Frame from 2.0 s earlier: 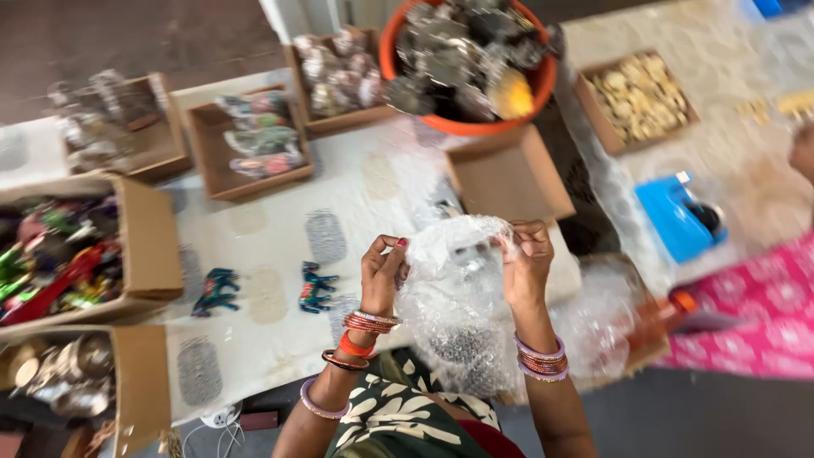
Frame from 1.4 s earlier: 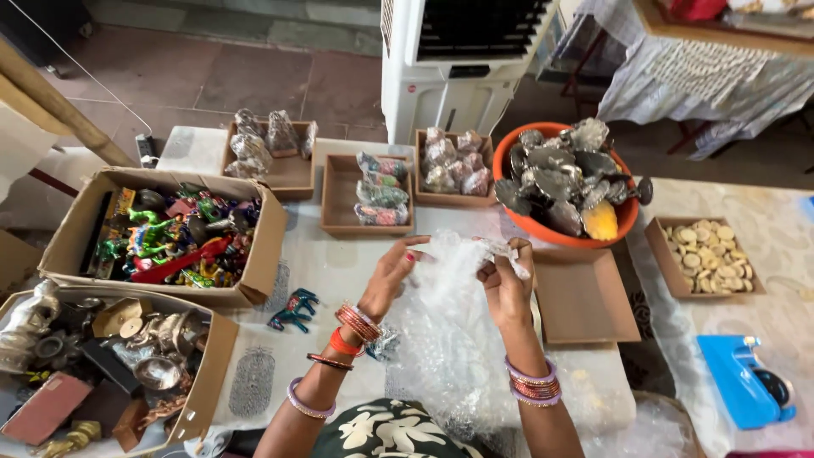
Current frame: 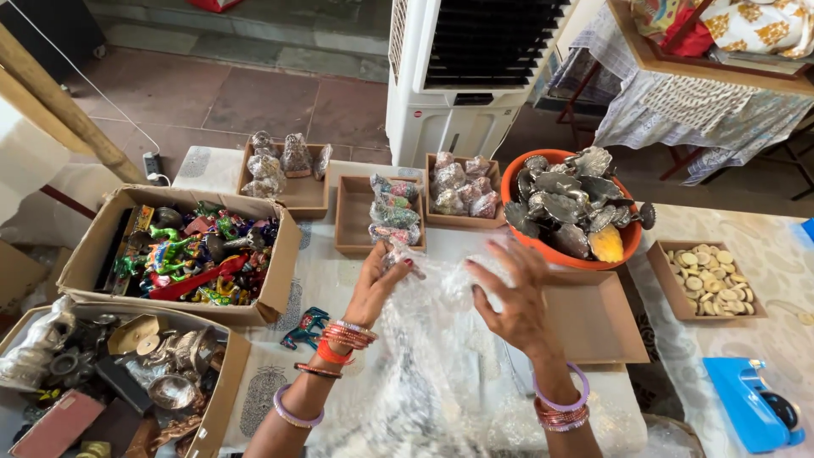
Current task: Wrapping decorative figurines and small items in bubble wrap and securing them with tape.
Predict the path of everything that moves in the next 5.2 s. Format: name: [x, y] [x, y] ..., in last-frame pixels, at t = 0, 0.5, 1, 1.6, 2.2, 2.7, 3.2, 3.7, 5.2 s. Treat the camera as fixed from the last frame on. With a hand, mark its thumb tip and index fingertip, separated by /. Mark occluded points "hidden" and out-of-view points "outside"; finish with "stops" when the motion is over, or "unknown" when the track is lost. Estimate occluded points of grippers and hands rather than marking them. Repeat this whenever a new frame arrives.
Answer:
clear bubble wrap sheet: [426, 350] [410, 337] [408, 329] [426, 358] [436, 402] [449, 360] [377, 274] [412, 327] [473, 424]
left hand: [408, 263]/[407, 249] [410, 276]/[408, 278] [399, 280]/[405, 280] [424, 297]/[426, 307] [482, 332]/[484, 292] [450, 302]/[443, 298] [361, 243]/[353, 245] [421, 306]/[415, 299] [425, 357]/[420, 370]
right hand: [476, 286]/[469, 264] [533, 261]/[535, 255] [500, 304]/[509, 297] [496, 291]/[491, 289] [480, 317]/[483, 308] [442, 379]/[443, 362] outside outside [462, 378]/[453, 363]

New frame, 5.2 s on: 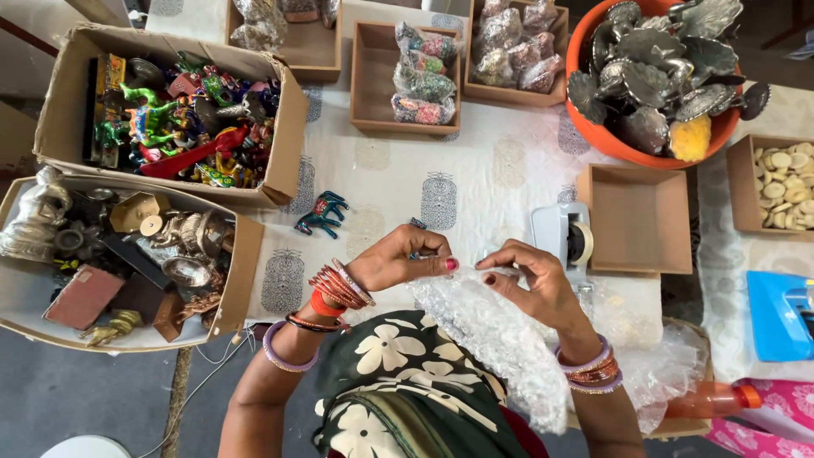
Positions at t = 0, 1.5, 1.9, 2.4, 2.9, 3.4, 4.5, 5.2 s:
clear bubble wrap sheet: [496, 337] [479, 336] [482, 317] [456, 310] [419, 314] [441, 295] [430, 243] [451, 323]
left hand: [453, 267]/[444, 276] [443, 253]/[440, 273] [446, 279]/[441, 270] [459, 247]/[449, 237] [431, 196]/[419, 194] [414, 194]/[398, 170] [393, 158]/[377, 150] [453, 213]/[441, 198]
right hand: [489, 283]/[482, 266] [524, 249]/[531, 246] [568, 237]/[569, 239] [469, 296]/[487, 226] [438, 278]/[441, 238] [512, 241]/[506, 238] [486, 257]/[492, 242] [488, 199]/[491, 189]

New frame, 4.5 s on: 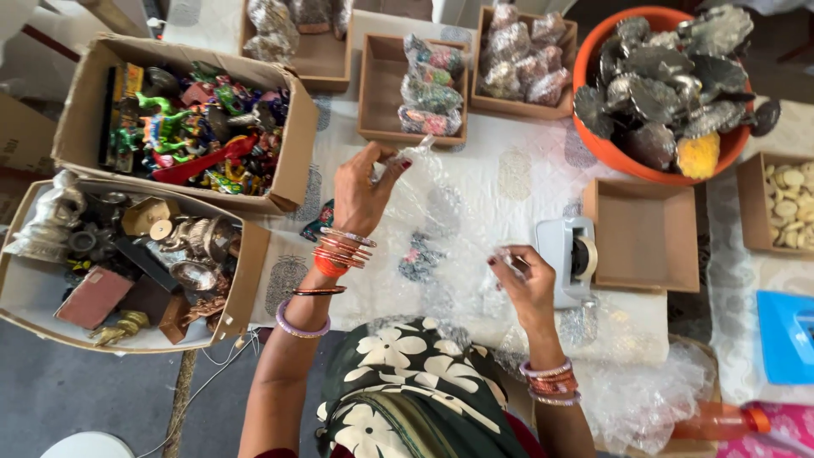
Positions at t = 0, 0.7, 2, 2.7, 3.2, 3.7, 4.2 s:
clear bubble wrap sheet: [439, 248] [459, 327] [509, 287] [455, 260] [439, 269] [436, 269] [411, 260]
teal painted horse figurine: [418, 257] hidden [424, 248] [432, 239] [421, 250] [420, 251] [405, 252]
left hand: [407, 164]/[392, 155] [464, 219]/[453, 204] [433, 262]/[413, 238] [433, 260]/[419, 229] [427, 263]/[416, 239] [429, 261]/[411, 243] [396, 246]/[407, 236]
right hand: [492, 264]/[499, 250] [499, 207]/[502, 197] [543, 248]/[530, 239] [472, 229]/[461, 235] [435, 244]/[445, 223] [447, 234]/[449, 218] [442, 248]/[440, 228]

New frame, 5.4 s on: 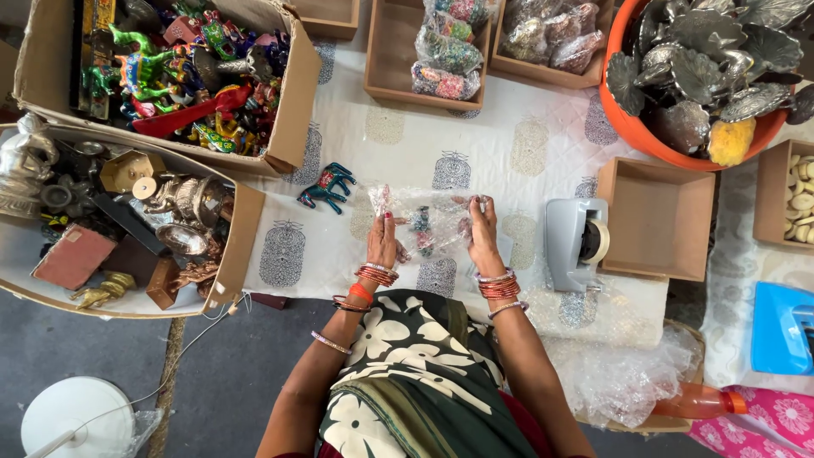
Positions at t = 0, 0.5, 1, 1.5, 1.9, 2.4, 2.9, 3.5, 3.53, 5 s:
clear bubble wrap sheet: [426, 223] [429, 224] [459, 243] [471, 242] [474, 247] [467, 247] [456, 234] [478, 238] [479, 239] [418, 228]
left hand: [389, 214]/[401, 222] [384, 209]/[390, 213] [398, 200]/[414, 200] [420, 219]/[425, 191] [424, 259]/[424, 185] [422, 264]/[427, 203] [421, 238]/[413, 176] [449, 245]/[430, 202] [451, 246]/[430, 202] [403, 254]/[371, 204]
right hand: [472, 199]/[472, 202] [471, 207]/[469, 206] [526, 212]/[518, 209] [553, 212]/[549, 206] [555, 205]/[550, 200] [547, 194]/[536, 188] [515, 196]/[509, 198] [524, 218]/[521, 221] [524, 218]/[522, 220] [454, 206]/[453, 210]

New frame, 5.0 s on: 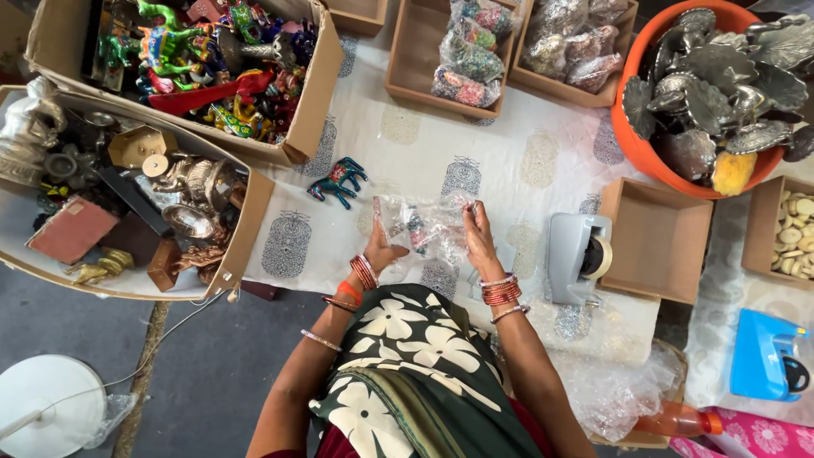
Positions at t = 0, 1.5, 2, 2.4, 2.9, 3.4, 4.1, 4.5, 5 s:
clear bubble wrap sheet: [426, 226] [426, 222] [428, 219] [422, 220] [415, 215] [444, 231] [463, 216] [418, 221] [405, 248]
teal painted horse figurine: [417, 230] [421, 227] [422, 223] [416, 226] [420, 228] [447, 245] [473, 220] [415, 225] [414, 228]
left hand: [409, 252]/[380, 199] [416, 253]/[379, 209] [421, 255]/[381, 212] [422, 255]/[379, 207] [421, 259]/[404, 210] [436, 278]/[455, 247] [464, 274]/[466, 238] [412, 228]/[413, 213] [403, 228]/[416, 219]
right hand: [464, 208]/[463, 212] [459, 210]/[463, 201] [473, 192]/[475, 181] [445, 206]/[458, 184] [428, 232]/[434, 215] [459, 267]/[463, 228] [471, 232]/[487, 209] [459, 269]/[452, 248] [495, 256]/[473, 245]

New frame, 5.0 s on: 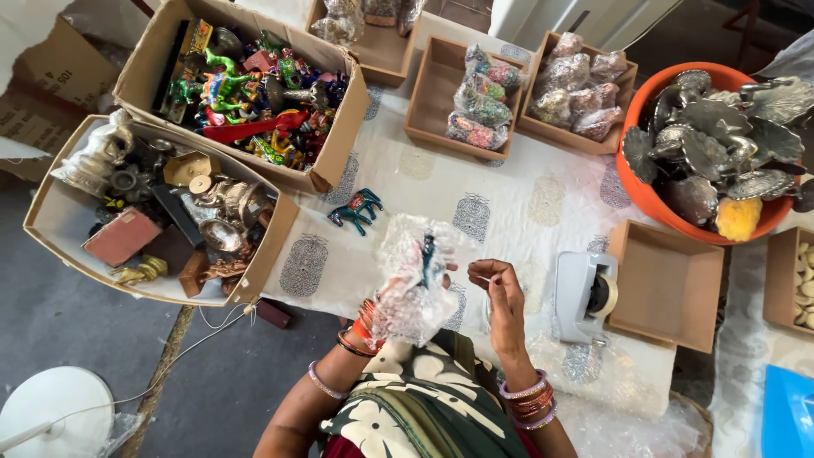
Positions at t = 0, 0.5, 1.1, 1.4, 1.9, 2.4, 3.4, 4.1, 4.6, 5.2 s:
clear bubble wrap sheet: [415, 277] [439, 292] [435, 298] [445, 287] [413, 281] [408, 289] [462, 263] [471, 271] [468, 270] [459, 274]
teal painted horse figurine: [424, 258] [440, 275] [443, 283] [440, 272] [411, 261] [413, 270] [454, 254] stops
left hand: [413, 258]/[425, 251] [424, 275]/[430, 259] [424, 280]/[430, 265] [425, 270]/[421, 246] [412, 247]/[414, 248] [422, 258]/[420, 264] [452, 262]/[440, 251] [469, 243]/[475, 241] [470, 245]/[475, 239] [491, 242]/[491, 242]
right hand: [497, 274]/[476, 266] [478, 264]/[481, 258] [466, 266]/[473, 249] [489, 237]/[490, 228] [486, 223]/[486, 218] [417, 294]/[448, 262] [493, 250]/[490, 242] [505, 252]/[502, 249] [507, 260]/[502, 255] [532, 388]/[516, 355]

